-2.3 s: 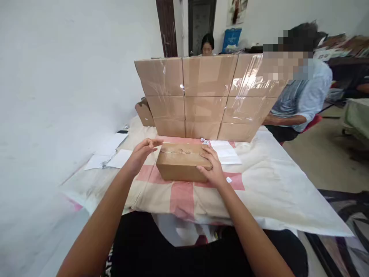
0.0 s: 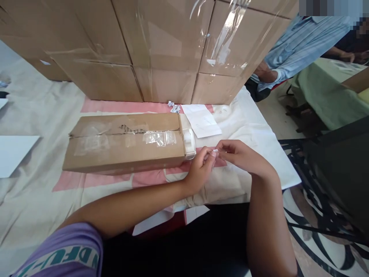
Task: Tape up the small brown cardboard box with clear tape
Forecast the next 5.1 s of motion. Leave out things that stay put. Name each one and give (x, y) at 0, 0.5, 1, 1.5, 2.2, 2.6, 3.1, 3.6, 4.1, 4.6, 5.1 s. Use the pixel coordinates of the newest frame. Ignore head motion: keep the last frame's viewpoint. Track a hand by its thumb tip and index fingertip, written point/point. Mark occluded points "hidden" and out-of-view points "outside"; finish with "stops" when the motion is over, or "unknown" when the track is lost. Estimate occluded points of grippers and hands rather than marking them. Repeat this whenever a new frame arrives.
small white piece of tape: (214, 153) (217, 154) (219, 158) (217, 157) (217, 155) (214, 153) (213, 151) (221, 160) (245, 162) (259, 131) (258, 130)
left hand: (217, 151)/(213, 160) (218, 151)/(212, 163) (221, 154)/(212, 166) (219, 153)/(212, 164) (218, 149)/(212, 160) (216, 148)/(209, 158) (216, 148)/(207, 158) (210, 153)/(211, 155) (224, 161)/(209, 164) (227, 140)/(221, 145) (210, 134)/(203, 130)
right hand: (214, 154)/(218, 158) (216, 151)/(220, 157) (221, 155)/(227, 161) (216, 155)/(223, 164) (213, 147)/(218, 159) (211, 145)/(215, 156) (213, 145)/(216, 155) (223, 148)/(221, 165) (257, 148)/(237, 155) (268, 117)/(265, 128) (265, 117)/(265, 129)

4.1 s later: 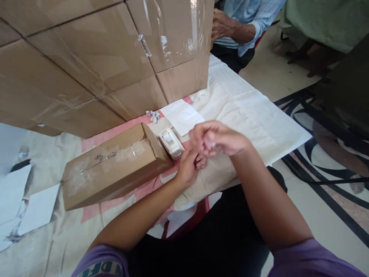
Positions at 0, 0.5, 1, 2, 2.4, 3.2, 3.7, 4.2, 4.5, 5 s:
small white piece of tape: (212, 145) (237, 103) (235, 102) (208, 112) (201, 121) (200, 131) (187, 140) (171, 142) (155, 158) (155, 158)
left hand: (205, 149)/(196, 156) (206, 126)/(202, 134) (196, 125)/(189, 124) (208, 114)/(203, 116) (204, 119)/(199, 125) (197, 136)/(195, 143) (183, 145)/(178, 147) (126, 147)/(126, 139) (122, 151)/(122, 140) (127, 152)/(124, 141)
right hand: (206, 131)/(205, 141) (238, 84)/(240, 97) (235, 87)/(240, 99) (206, 100)/(211, 112) (199, 110)/(200, 120) (202, 131)/(198, 128) (187, 143)/(187, 142) (171, 145)/(171, 144) (161, 157)/(157, 155) (158, 157)/(155, 159)

